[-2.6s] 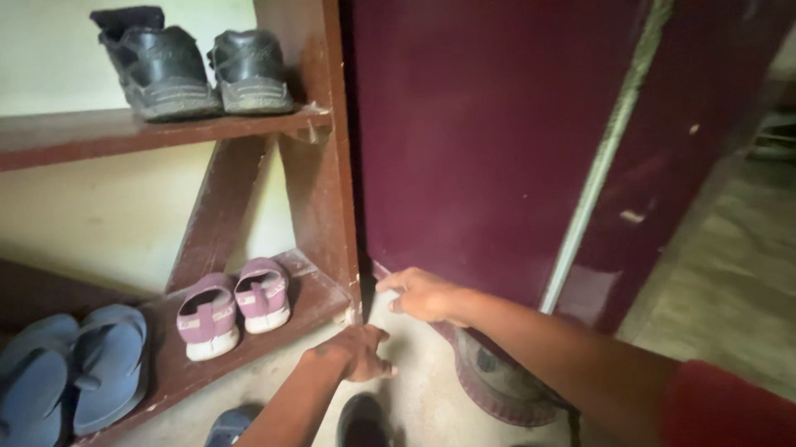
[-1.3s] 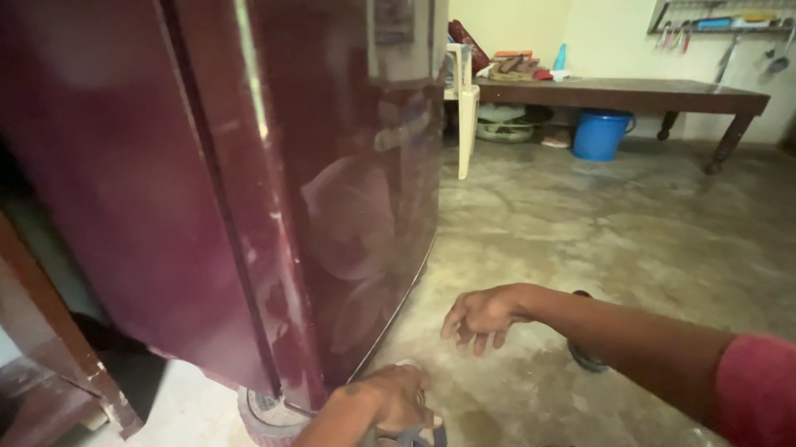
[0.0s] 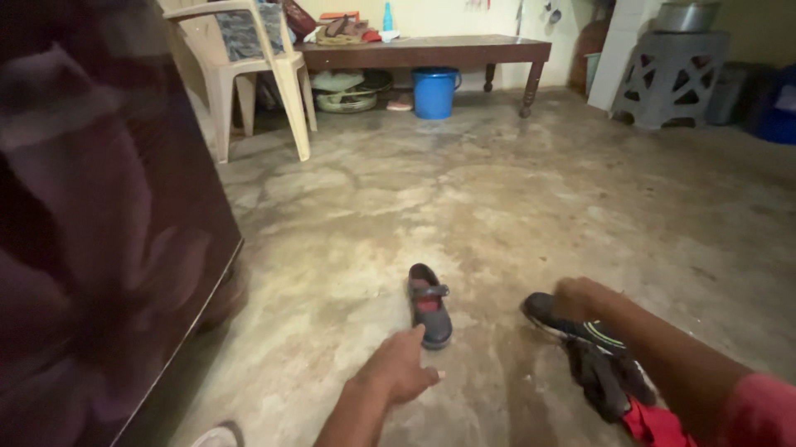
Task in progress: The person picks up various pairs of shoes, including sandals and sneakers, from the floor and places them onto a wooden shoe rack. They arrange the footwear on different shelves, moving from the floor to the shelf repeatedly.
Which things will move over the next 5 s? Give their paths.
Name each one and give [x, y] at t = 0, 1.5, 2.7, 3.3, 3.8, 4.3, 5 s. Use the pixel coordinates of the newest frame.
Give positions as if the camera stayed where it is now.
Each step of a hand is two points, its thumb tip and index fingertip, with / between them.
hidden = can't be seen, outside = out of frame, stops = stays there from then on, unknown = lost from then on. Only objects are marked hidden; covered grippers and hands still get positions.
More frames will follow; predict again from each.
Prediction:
black sneaker with green stripes and white sole: [577, 329] [499, 380] [478, 356] [461, 360] [459, 384] stops
left hand: [441, 375]/[420, 325] [480, 387]/[459, 337] [473, 401]/[464, 372] [402, 376]/[390, 336] [362, 346]/[350, 314] [377, 346]/[371, 315] [372, 384]/[366, 352]
right hand: [561, 307]/[568, 308] [494, 382]/[494, 377] [505, 368]/[488, 355] [452, 339]/[450, 328] [443, 298]/[442, 300] [474, 303]/[467, 297] [419, 320]/[422, 296]

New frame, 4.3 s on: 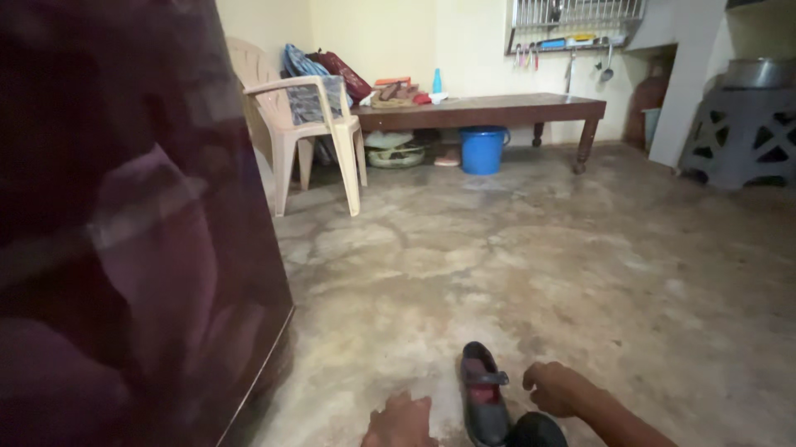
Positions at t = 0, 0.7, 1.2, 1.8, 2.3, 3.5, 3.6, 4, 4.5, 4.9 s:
black strap school shoe with red insole: [484, 394] [484, 387] outside outside outside outside outside outside outside outside
left hand: outside/[424, 405] outside outside/[423, 424] outside outside outside outside outside outside outside
right hand: [541, 396]/[531, 386] [476, 411]/[478, 381] [464, 439]/[453, 418] outside outside outside outside outside outside outside

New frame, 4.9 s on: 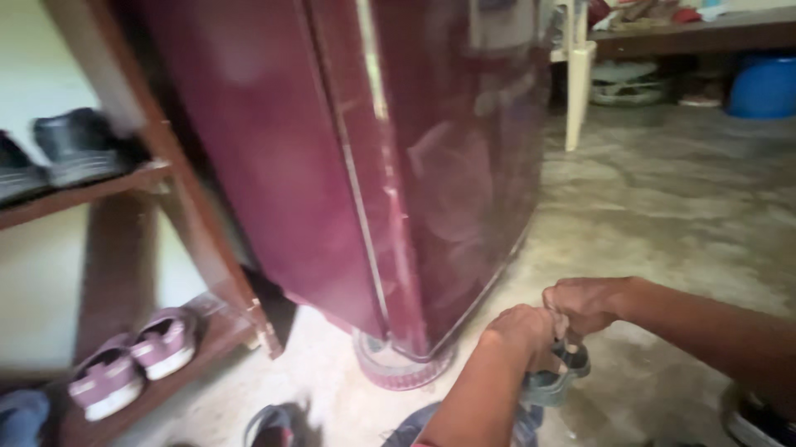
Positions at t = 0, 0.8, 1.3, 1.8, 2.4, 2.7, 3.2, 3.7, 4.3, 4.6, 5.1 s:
black strap school shoe with red insole: [553, 366] [337, 328] [114, 238] outside outside outside outside outside outside stops
left hand: [557, 375]/[553, 346] [307, 340]/[316, 299] [17, 261]/[19, 215] outside outside outside outside outside [167, 304]/[116, 240] [240, 353]/[228, 340] [302, 359]/[291, 330]
right hand: [573, 343]/[560, 321] [336, 304]/[329, 287] [56, 211]/[56, 205] outside outside outside outside outside [144, 232]/[139, 228] [222, 281]/[220, 280] [300, 336]/[293, 323]

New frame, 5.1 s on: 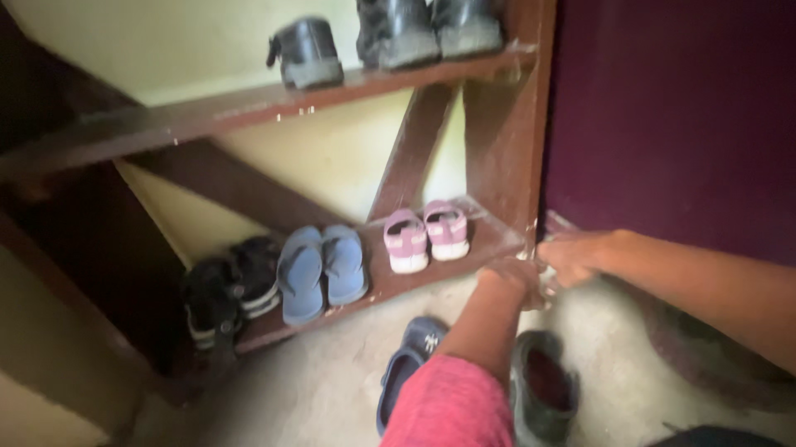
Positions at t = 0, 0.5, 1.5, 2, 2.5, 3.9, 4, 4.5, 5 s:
black strap school shoe with red insole: [306, 55] [306, 55] [306, 55] [306, 55] outside [219, 27] [227, 31] [244, 32] [247, 36]
black strap school shoe with red insole: [544, 387] [521, 375] [530, 226] outside outside outside outside outside outside
left hand: [548, 311]/[534, 276] [527, 324]/[522, 312] [483, 140]/[470, 120] outside outside outside [217, 6]/outside [236, 8]/outside outside
right hand: [552, 289]/[540, 271] [552, 357]/[549, 329] [533, 226]/[539, 229] outside outside [276, 33]/outside [280, 27]/outside [288, 29]/outside [287, 34]/outside

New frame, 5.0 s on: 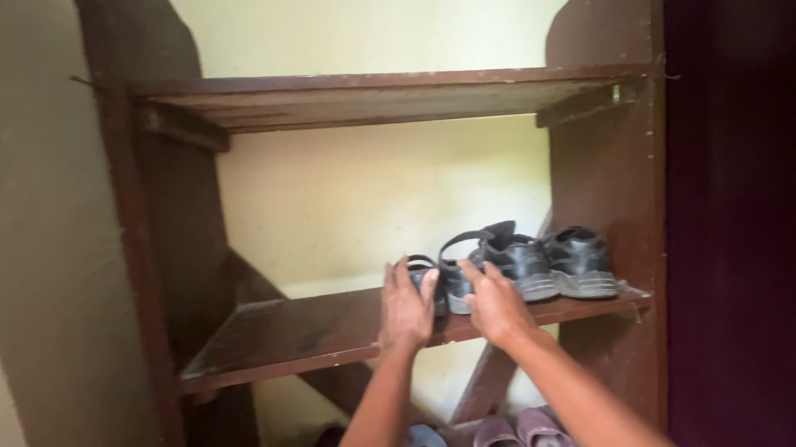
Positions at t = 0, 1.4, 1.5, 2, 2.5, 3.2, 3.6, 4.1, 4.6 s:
left hand: [435, 269]/[401, 254] [430, 288]/[402, 254] [431, 291]/[403, 255] [432, 291]/[400, 253] [430, 301]/[399, 255] [462, 320]/[395, 258] [448, 312]/[388, 276] [439, 317]/[399, 283] [456, 325]/[413, 283]
right hand: [471, 297]/[464, 258] [468, 299]/[461, 262] [468, 300]/[460, 263] [464, 301]/[455, 263] [467, 303]/[455, 262] [506, 313]/[500, 277] [504, 338]/[505, 308] [492, 360]/[494, 310] [506, 382]/[507, 313]

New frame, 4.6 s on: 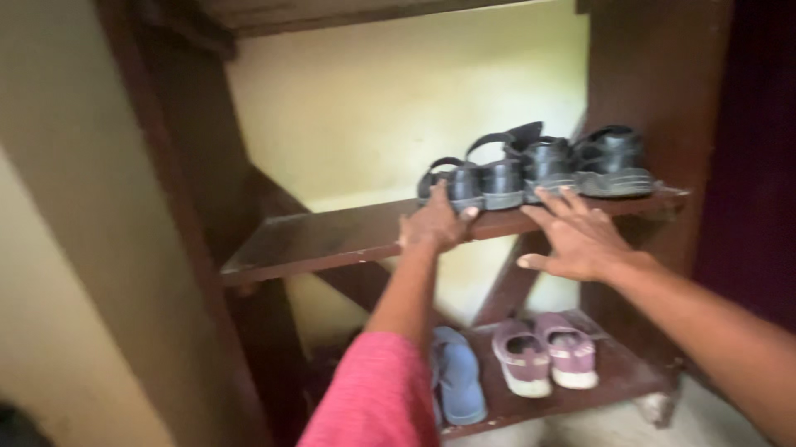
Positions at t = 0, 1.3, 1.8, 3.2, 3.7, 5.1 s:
left hand: [478, 217]/[438, 180] [656, 359]/[632, 287] [696, 395]/[670, 359] [603, 269]/[577, 235] [482, 241]/[455, 171] [474, 222]/[422, 216]
right hand: [524, 266]/[530, 206] [667, 315]/[651, 276] [763, 340]/[742, 309] [616, 246]/[604, 179] [506, 223]/[517, 186] [476, 196]/[460, 174]

